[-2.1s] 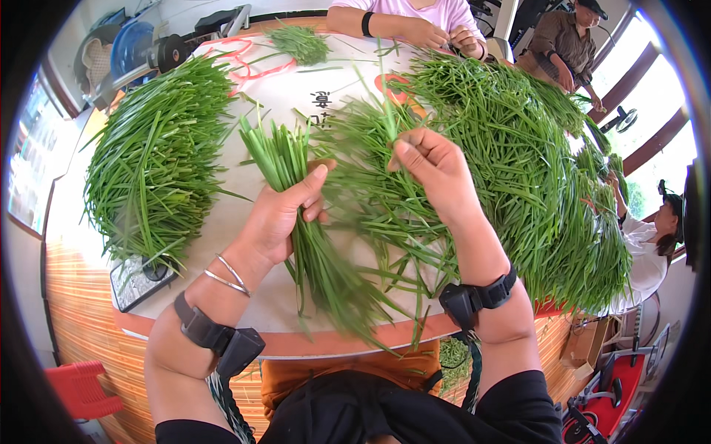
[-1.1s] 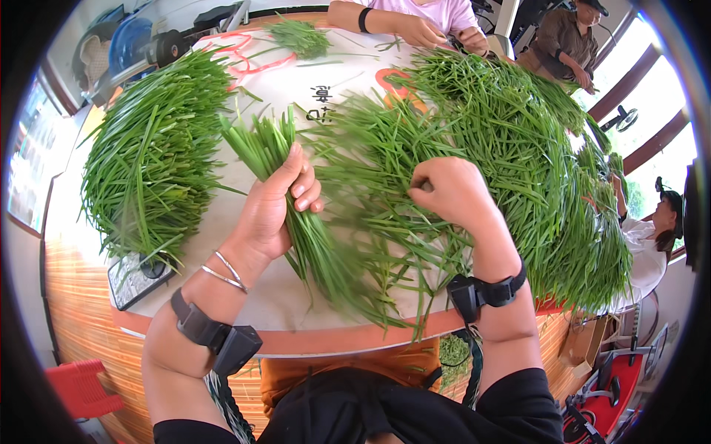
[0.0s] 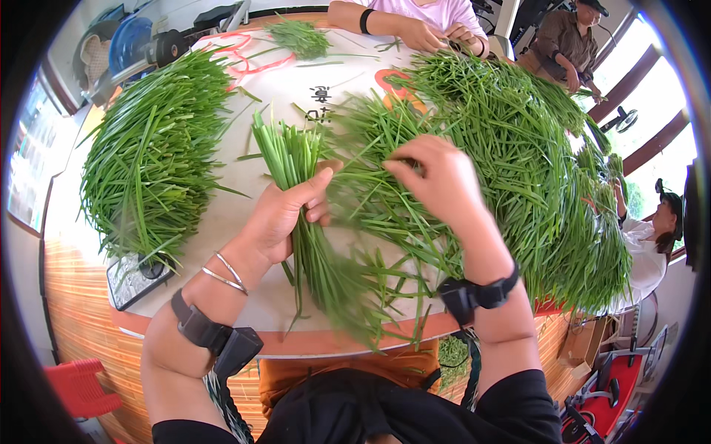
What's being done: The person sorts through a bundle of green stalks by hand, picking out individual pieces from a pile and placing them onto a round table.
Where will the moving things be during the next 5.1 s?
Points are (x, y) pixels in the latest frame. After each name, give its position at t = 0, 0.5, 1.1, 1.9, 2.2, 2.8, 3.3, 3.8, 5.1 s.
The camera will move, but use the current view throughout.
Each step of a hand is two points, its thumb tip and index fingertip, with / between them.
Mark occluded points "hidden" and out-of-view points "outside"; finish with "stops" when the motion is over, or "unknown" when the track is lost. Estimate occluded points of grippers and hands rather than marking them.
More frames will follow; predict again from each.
bundle of green chive stalks: (307, 220) (306, 218) (294, 223) (296, 220) (296, 221) (305, 223) (289, 218) (298, 220) (290, 216)
left hand: (329, 171)/(339, 169) (327, 171)/(335, 174) (293, 151)/(301, 191) (300, 151)/(307, 179) (309, 157)/(321, 171) (330, 169)/(341, 168) (284, 142)/(292, 168) (305, 152)/(320, 159) (286, 142)/(291, 165)
right hand: (393, 175)/(402, 169) (351, 201)/(362, 184) (433, 131)/(435, 127) (440, 128)/(428, 128) (440, 138)/(444, 133) (367, 192)/(372, 189) (410, 150)/(412, 146) (391, 151)/(390, 151) (425, 184)/(422, 190)

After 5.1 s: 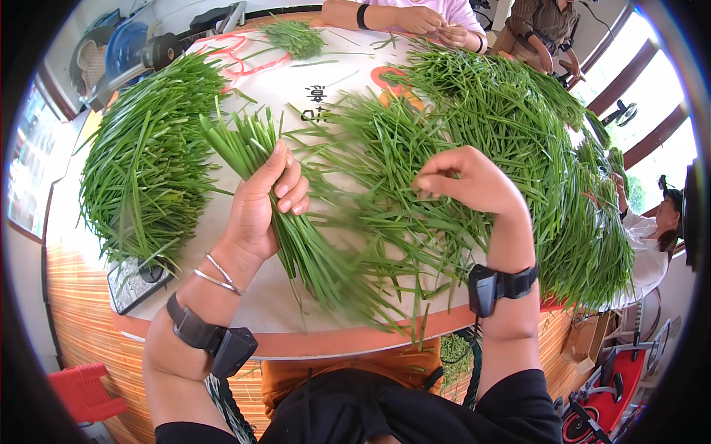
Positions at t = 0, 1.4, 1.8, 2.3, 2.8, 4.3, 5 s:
long green chive stalk: hidden hidden (440, 107) (440, 90) (407, 138) hidden hidden
left hand: (281, 142)/(286, 165) (288, 144)/(297, 172) (293, 145)/(300, 172) (293, 148)/(303, 171) (301, 153)/(314, 164) (272, 138)/(285, 168) (308, 159)/(326, 163)
right hand: (423, 182)/(420, 188) (429, 149)/(443, 154) (455, 119)/(450, 119) (479, 114)/(477, 96) (487, 121)/(482, 97) (443, 137)/(438, 147) (426, 129)/(419, 129)

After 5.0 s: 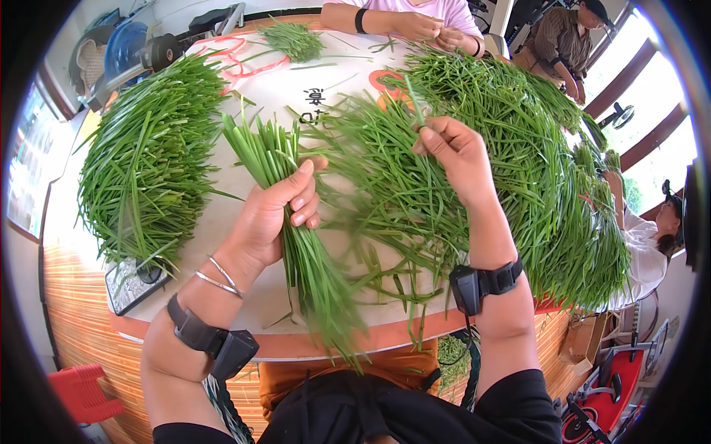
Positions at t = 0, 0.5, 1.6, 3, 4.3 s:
left hand: (307, 162)/(324, 165) (275, 150)/(288, 168) (294, 154)/(303, 166) (292, 150)/(299, 174) (314, 164)/(323, 168)
right hand: (423, 132)/(416, 133) (393, 185)/(388, 185) (436, 123)/(439, 121) (432, 134)/(432, 125) (413, 154)/(408, 116)

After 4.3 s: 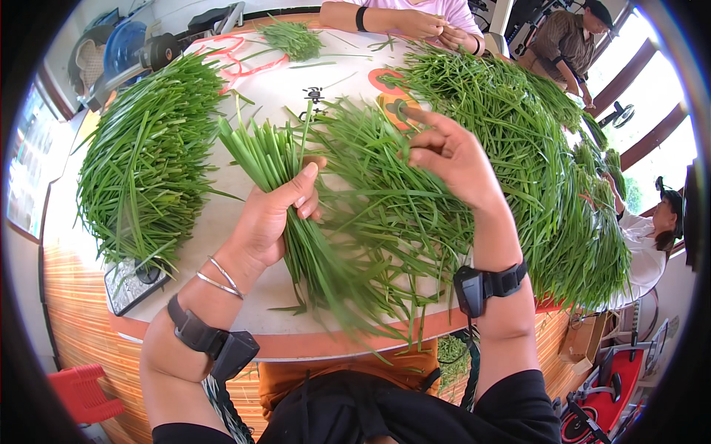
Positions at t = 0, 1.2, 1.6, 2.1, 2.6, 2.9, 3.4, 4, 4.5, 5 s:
bundle of green chive stalks: (299, 223) (295, 213) (294, 209) (296, 221) (304, 227) (306, 223) (287, 214) (292, 221) (291, 210) (285, 219)
single green chive stalk: hidden hidden hidden hidden hidden hidden hidden (438, 110) (334, 197) hidden
left hand: (313, 163)/(321, 167) (281, 151)/(296, 165) (280, 147)/(292, 167) (302, 160)/(305, 171) (329, 180)/(342, 185) (308, 163)/(320, 177) (274, 145)/(281, 165) (298, 155)/(307, 171) (274, 146)/(286, 158) (285, 150)/(303, 139)
right hand: (413, 153)/(408, 114) (454, 115)/(446, 125) (424, 169)/(433, 168) (419, 161)/(430, 162) (385, 198)/(388, 197) (367, 226)/(369, 223) (416, 168)/(425, 165) (456, 114)/(447, 114) (353, 195)/(353, 190) (413, 162)/(425, 162)

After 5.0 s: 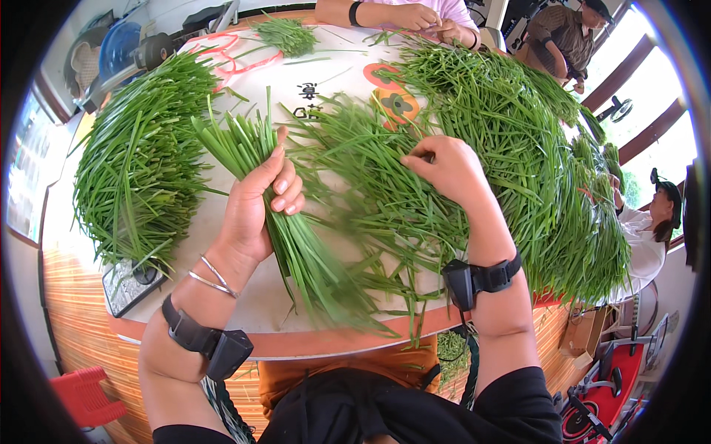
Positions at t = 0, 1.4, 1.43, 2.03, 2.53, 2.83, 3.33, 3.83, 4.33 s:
bundle of green chive stalks: (280, 216) (282, 219) (285, 218) (296, 217) (280, 212) (279, 213) (282, 212) (300, 221) (289, 212)
left hand: (278, 147)/(297, 135) (284, 148)/(306, 136) (285, 149)/(307, 135) (291, 156)/(306, 175) (265, 141)/(287, 132) (264, 140)/(279, 151) (270, 138)/(277, 172) (313, 170)/(327, 181) (270, 141)/(281, 169)
right hand: (409, 157)/(421, 156) (429, 133)/(432, 110) (427, 135)/(431, 113) (356, 202)/(354, 192) (405, 177)/(398, 178) (438, 132)/(426, 117) (421, 135)/(420, 132) (343, 205)/(341, 202) (425, 157)/(432, 154)

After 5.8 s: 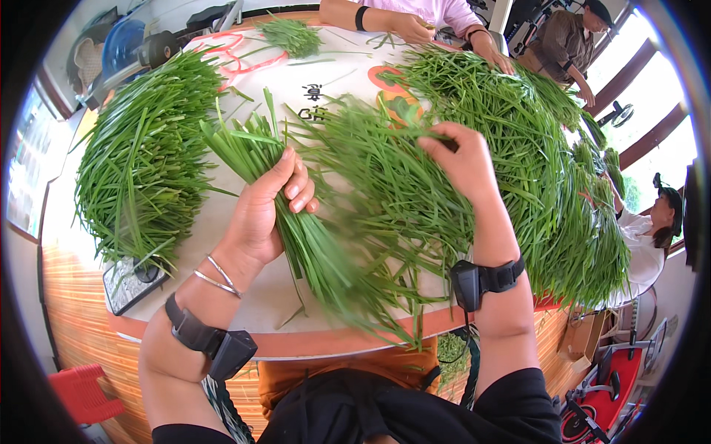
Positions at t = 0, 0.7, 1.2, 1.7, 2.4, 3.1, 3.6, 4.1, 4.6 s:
bundle of green chive stalks: (291, 218) (294, 217) (295, 217) (309, 220) (303, 217) (296, 219) (305, 222) (299, 216) (303, 221)
left hand: (291, 147)/(296, 170) (296, 151)/(301, 169) (298, 152)/(303, 171) (326, 175)/(339, 177) (285, 148)/(302, 166) (304, 154)/(318, 159) (329, 180)/(334, 186) (303, 161)/(317, 159) (325, 170)/(340, 171)
right hand: (425, 141)/(429, 140) (460, 149)/(445, 135) (444, 123)/(441, 129) (354, 189)/(348, 184) (363, 239)/(368, 234) (399, 153)/(407, 154) (345, 225)/(342, 215) (410, 164)/(417, 162) (374, 172)/(373, 173)

